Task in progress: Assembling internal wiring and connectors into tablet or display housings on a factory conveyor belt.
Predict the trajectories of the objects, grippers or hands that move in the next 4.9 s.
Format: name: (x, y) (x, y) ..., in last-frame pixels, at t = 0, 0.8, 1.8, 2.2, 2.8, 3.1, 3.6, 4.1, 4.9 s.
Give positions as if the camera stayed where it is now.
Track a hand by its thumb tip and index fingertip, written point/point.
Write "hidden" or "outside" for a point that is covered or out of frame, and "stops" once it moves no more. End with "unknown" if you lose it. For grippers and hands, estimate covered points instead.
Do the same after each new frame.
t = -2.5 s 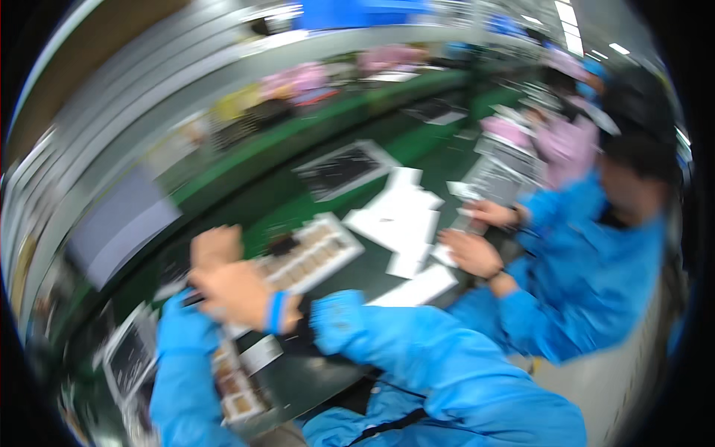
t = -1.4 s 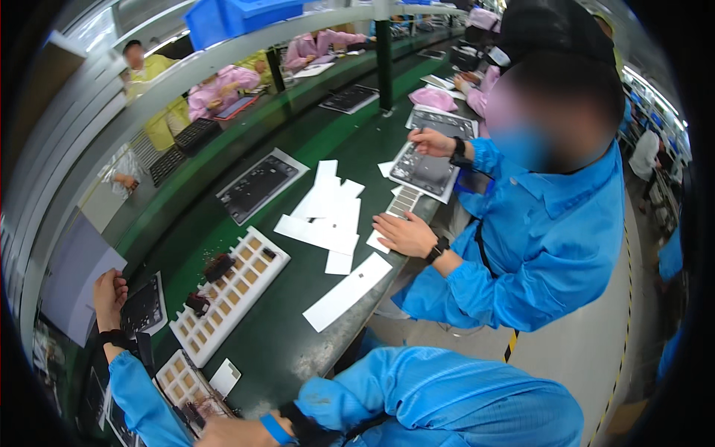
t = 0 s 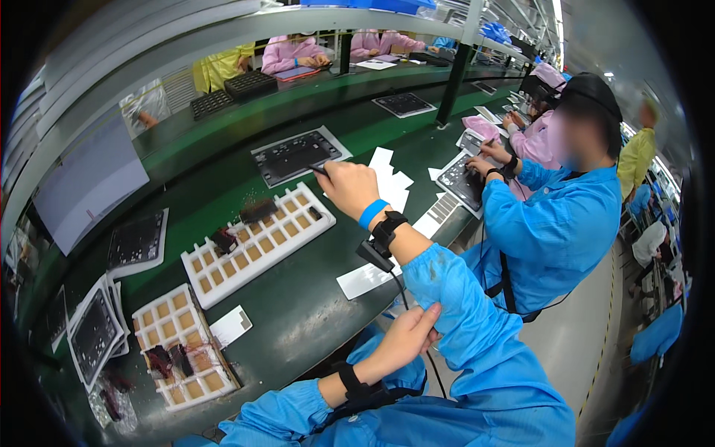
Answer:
gray tablet housing on white liner sheet: (297, 156) (297, 156) (297, 156) (278, 176) (257, 174) (223, 180) (272, 329) (314, 337) (304, 327)
black pen-like tool: (318, 170) hidden (357, 307) (354, 314) (344, 310) (345, 305) (363, 286) (343, 304) (320, 208)
left hand: (438, 309)/(432, 337) (228, 232)/(234, 254) (230, 206)/(229, 221) (241, 193)/(232, 203) (220, 182)/(213, 181) (189, 203)/(184, 200) (271, 388)/(243, 375) (321, 434)/(319, 434) (289, 366)/(274, 356)
right hand: (320, 172)/(334, 176) (279, 343)/(296, 315) (337, 308)/(351, 311) (345, 307)/(359, 310) (339, 304)/(351, 307) (342, 303)/(350, 303) (347, 292)/(356, 303) (331, 314)/(333, 313) (322, 213)/(331, 209)

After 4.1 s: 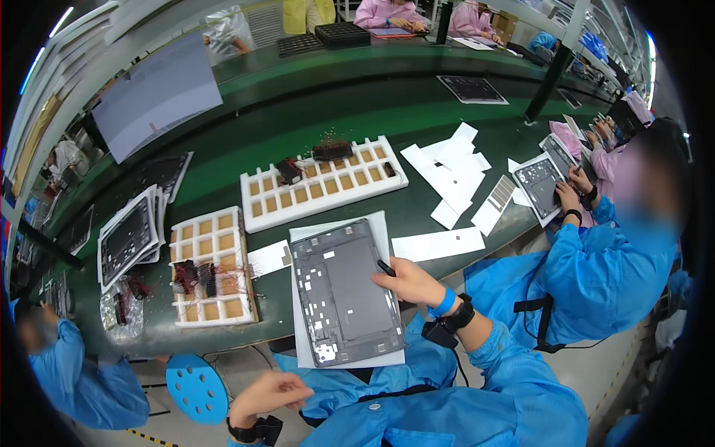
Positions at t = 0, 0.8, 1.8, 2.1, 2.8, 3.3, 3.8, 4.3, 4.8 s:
gray tablet housing on white liner sheet: (346, 293) (338, 277) (342, 282) stops
black pen-like tool: (387, 268) (390, 165) (386, 170) (385, 173) (389, 172) (371, 228) (318, 238) (323, 249) (383, 242)
small black wired module: hidden hidden (383, 164) (381, 166) (364, 196) (346, 226) (311, 228) (314, 232) (302, 228)
left hand: (315, 394)/(314, 392) (311, 314)/(299, 301) (311, 313)/(300, 298) (312, 312)/(300, 298) (331, 230)/(323, 211) (342, 241)/(343, 248) (309, 267)/(303, 245) (314, 272)/(306, 247) (189, 274)/(186, 264)
right hand: (371, 274)/(373, 274) (391, 171)/(401, 169) (390, 172)/(391, 164) (393, 174)/(393, 169) (389, 172)/(394, 169) (352, 233)/(347, 225) (329, 230)/(325, 226) (333, 240)/(329, 231) (365, 246)/(357, 229)

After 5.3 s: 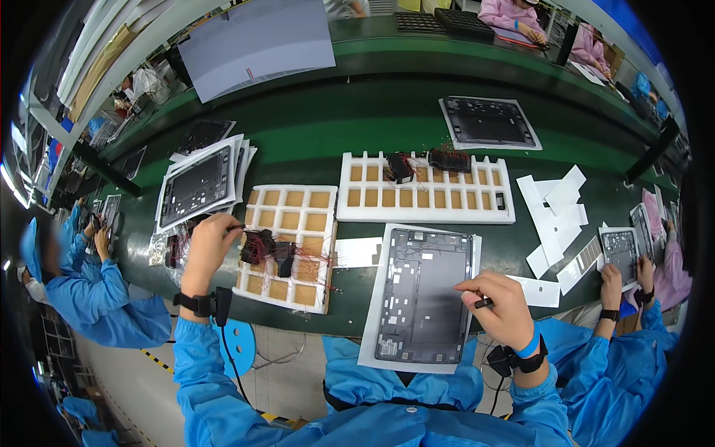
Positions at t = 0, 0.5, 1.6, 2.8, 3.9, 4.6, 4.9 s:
gray tablet housing on white liner sheet: (423, 296) (423, 296) (423, 296) (426, 298) (327, 110) (297, 113) (222, 144)
black pen-like tool: (483, 303) hidden (448, 275) (480, 344) (518, 328) (520, 323) (498, 313)
small black wired module: (237, 229) (443, 275) (446, 238) (448, 240) hidden hidden hidden
left hand: (240, 233)/(238, 226) (431, 279)/(431, 266) (422, 261)/(442, 241) (359, 351)/(354, 325) (294, 110)/(286, 98) (267, 122)/(265, 114) (190, 157)/(196, 150)
right hand: (465, 299)/(464, 289) (455, 281)/(455, 270) (463, 263)/(458, 239) (472, 341)/(480, 343) (504, 321)/(494, 332) (506, 317)/(497, 327) (484, 309)/(478, 317)

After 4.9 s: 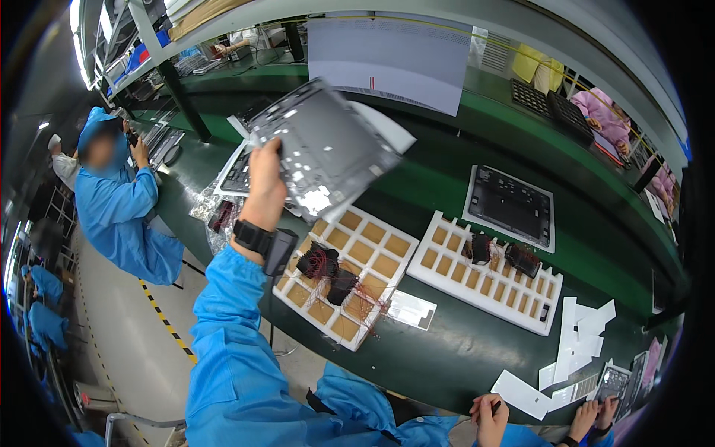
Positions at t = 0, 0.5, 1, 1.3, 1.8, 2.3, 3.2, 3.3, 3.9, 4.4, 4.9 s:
gray tablet housing on white liner sheet: (322, 145) (279, 165) (280, 173) stops
gray tablet housing on white liner sheet: (511, 206) (511, 206) (511, 206) (486, 193) (499, 260) (446, 383) (453, 371) stops
black pen-like tool: (495, 407) (485, 420) (476, 415) (486, 437) (477, 349) (490, 402) (492, 382) (491, 384) hidden hidden (450, 328)
small black wired module: hidden hidden hidden hidden hidden hidden (466, 245) (461, 239) (442, 368) (439, 374) (456, 318)
left hand: (281, 139)/(289, 134) (238, 184)/(236, 171) (425, 174)/(419, 174) (436, 179)/(425, 177) (394, 268)/(384, 275) (385, 369)/(378, 368) (455, 250)/(457, 246) (454, 243)/(461, 235) (425, 370)/(430, 355) (432, 357)/(432, 364) (426, 359)/(440, 333)
right hand: (485, 399)/(477, 404) (473, 407)/(465, 413) (468, 406)/(462, 405) (481, 425)/(474, 427) (468, 345)/(466, 321) (474, 394)/(474, 382) (484, 383)/(493, 370) (482, 382)/(492, 370) (448, 384)/(447, 369) (454, 380)/(460, 366) (465, 330)/(465, 321)

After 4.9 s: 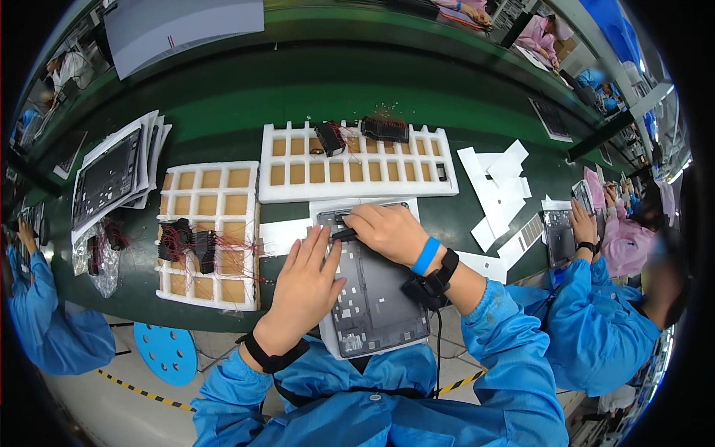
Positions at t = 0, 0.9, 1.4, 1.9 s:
black pen-like tool: (344, 235) (362, 242) (391, 254) hidden
small black wired module: hidden hidden (198, 234) (360, 276)
left hand: (339, 279)/(336, 244) (290, 271)/(287, 244) (190, 234)/(191, 225) (355, 268)/(358, 255)
right hand: (362, 228)/(355, 219) (377, 241)/(360, 213) (401, 257)/(388, 239) (393, 287)/(378, 274)

